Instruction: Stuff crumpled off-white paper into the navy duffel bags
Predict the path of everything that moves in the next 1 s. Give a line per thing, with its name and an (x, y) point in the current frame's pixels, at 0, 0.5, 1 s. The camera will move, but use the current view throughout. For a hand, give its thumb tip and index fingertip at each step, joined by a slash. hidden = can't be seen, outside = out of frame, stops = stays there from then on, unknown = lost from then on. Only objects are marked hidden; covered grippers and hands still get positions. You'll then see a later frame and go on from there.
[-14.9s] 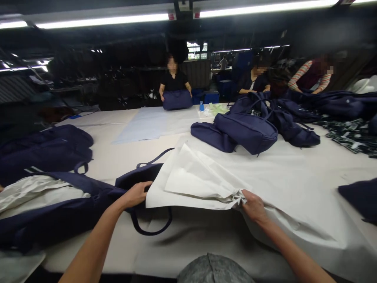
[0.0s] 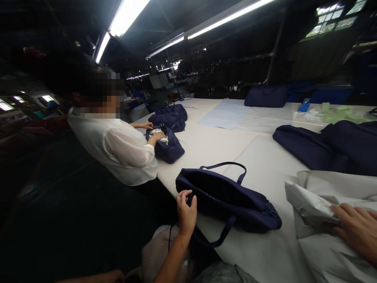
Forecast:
navy duffel bag: (229, 200) (224, 197) (216, 187)
left hand: (193, 195)/(192, 192) (195, 181)/(195, 188) (193, 178)/(188, 178)

